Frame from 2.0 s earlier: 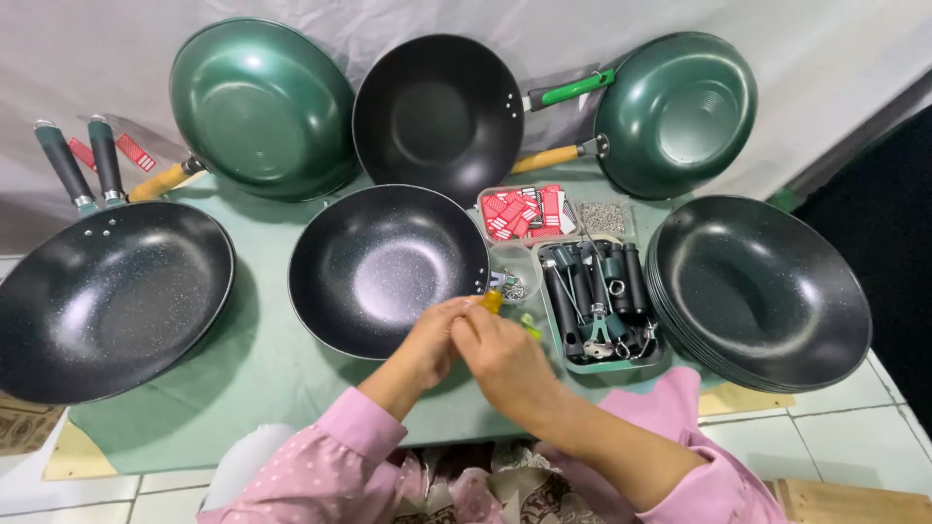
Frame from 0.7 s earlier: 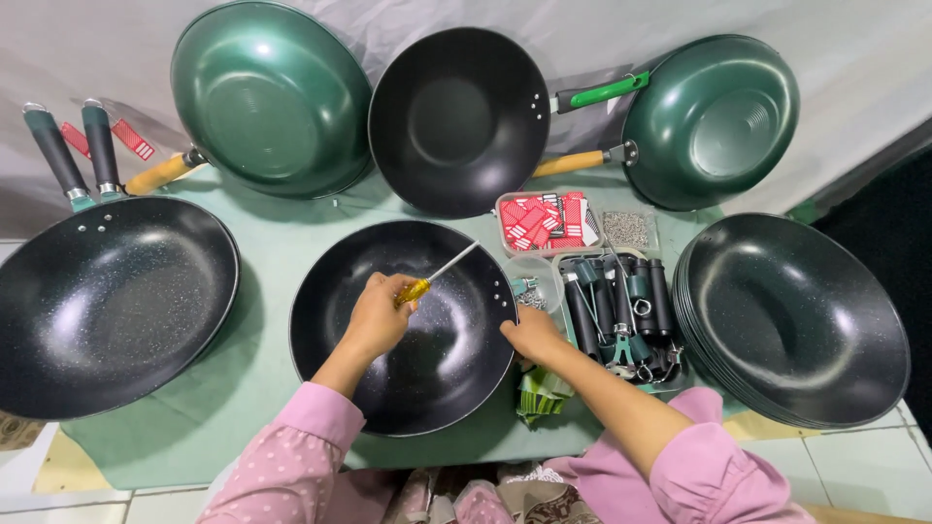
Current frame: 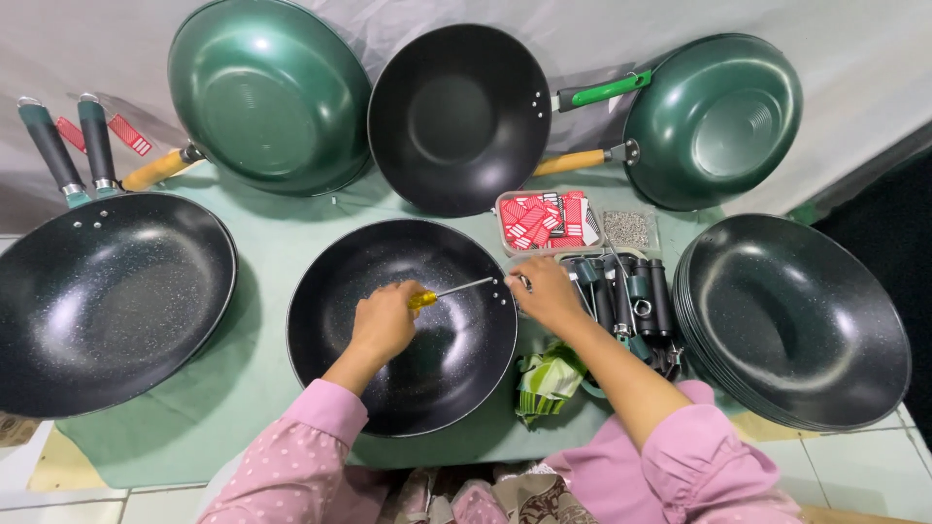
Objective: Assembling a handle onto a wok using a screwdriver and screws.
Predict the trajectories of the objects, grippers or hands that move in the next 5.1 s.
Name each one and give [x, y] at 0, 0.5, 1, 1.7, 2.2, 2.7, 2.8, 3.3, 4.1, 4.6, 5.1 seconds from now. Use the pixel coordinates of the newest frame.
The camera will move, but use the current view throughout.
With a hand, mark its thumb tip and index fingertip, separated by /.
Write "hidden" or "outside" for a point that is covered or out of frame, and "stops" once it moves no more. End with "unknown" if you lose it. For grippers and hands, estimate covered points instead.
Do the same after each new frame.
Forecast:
left hand: [408, 314]/[420, 292] [410, 313]/[422, 290] [412, 314]/[425, 294] [416, 315]/[428, 296] [419, 318]/[429, 298] [419, 324]/[428, 303] [419, 325]/[430, 304] [420, 325]/[430, 304] [427, 318]/[416, 296] stops

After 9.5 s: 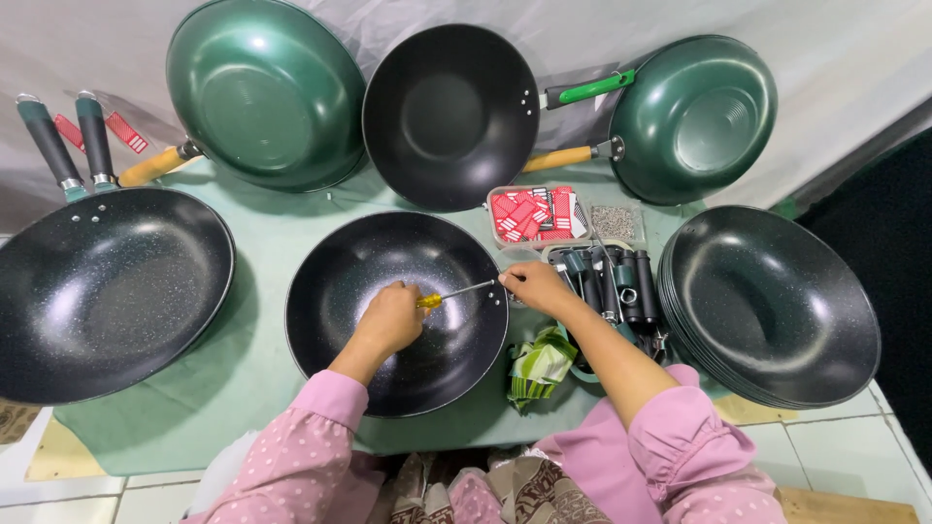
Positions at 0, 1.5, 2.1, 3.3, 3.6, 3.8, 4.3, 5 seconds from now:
yellow-handled screwdriver: [440, 298] [440, 296] [438, 295] [436, 288] [411, 266] [415, 276] [438, 294] [437, 293]
left hand: [425, 316]/[415, 302] [423, 312]/[416, 292] [423, 311]/[414, 296] [421, 307]/[415, 289] [397, 285]/[389, 269] [399, 293]/[394, 278] [424, 312]/[416, 294] [422, 311]/[416, 292]

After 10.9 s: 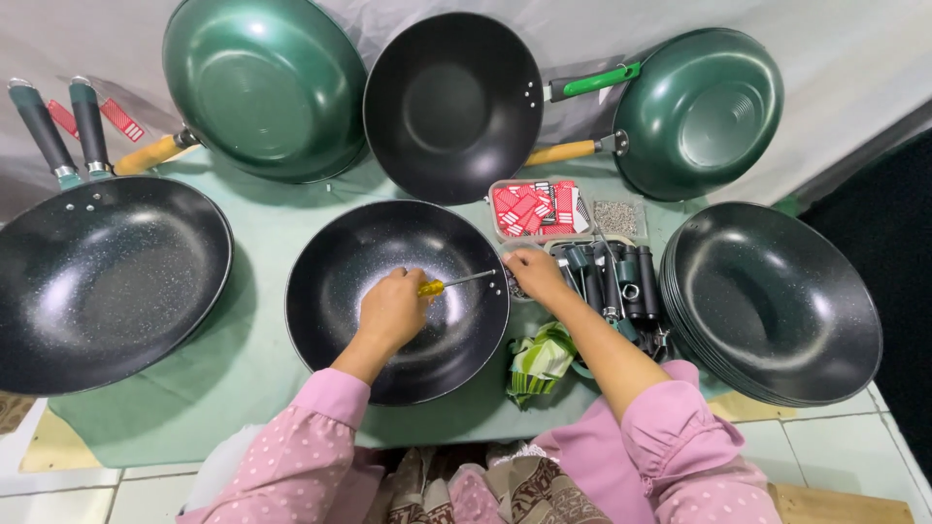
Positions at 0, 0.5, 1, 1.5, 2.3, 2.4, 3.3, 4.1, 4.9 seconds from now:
yellow-handled screwdriver: [441, 287] [436, 281] [440, 287] [440, 286] [413, 270] [417, 279] [438, 297] stops
left hand: [425, 302]/[420, 285] [421, 295]/[415, 282] [428, 300]/[419, 287] [423, 302]/[412, 283] [395, 287]/[388, 271] [399, 297]/[393, 281] [421, 314]/[413, 296] [420, 313]/[413, 296] [418, 314]/[409, 304]

